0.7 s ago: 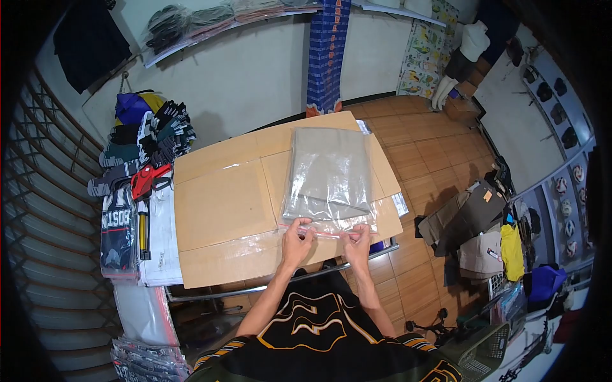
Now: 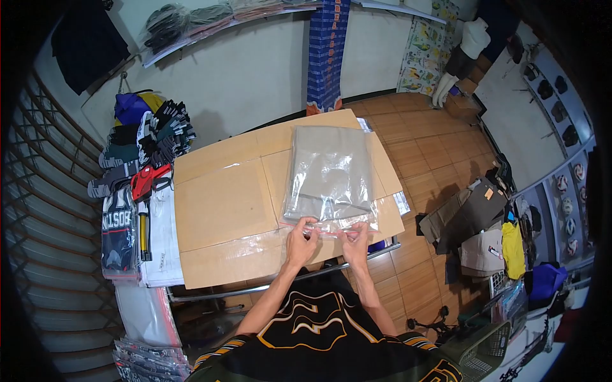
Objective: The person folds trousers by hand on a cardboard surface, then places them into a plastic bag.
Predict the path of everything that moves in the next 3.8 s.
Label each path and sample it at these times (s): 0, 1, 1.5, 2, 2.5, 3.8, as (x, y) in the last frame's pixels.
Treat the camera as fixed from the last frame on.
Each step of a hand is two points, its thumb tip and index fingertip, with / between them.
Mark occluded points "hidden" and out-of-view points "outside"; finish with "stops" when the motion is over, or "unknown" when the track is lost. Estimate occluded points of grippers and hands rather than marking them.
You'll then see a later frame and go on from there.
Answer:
folded khaki trousers in clear plastic bag: (331, 178) (330, 178) (330, 177) (390, 208) (460, 249) (431, 119)
left hand: (317, 229)/(313, 223) (279, 223)/(274, 216) (293, 192)/(280, 183) (365, 206)/(355, 200) (454, 232)/(448, 226) (421, 114)/(413, 113)
right hand: (339, 231)/(352, 226) (376, 232)/(381, 229) (366, 189)/(380, 184) (417, 223)/(417, 220) (474, 258)/(473, 260) (442, 117)/(442, 118)

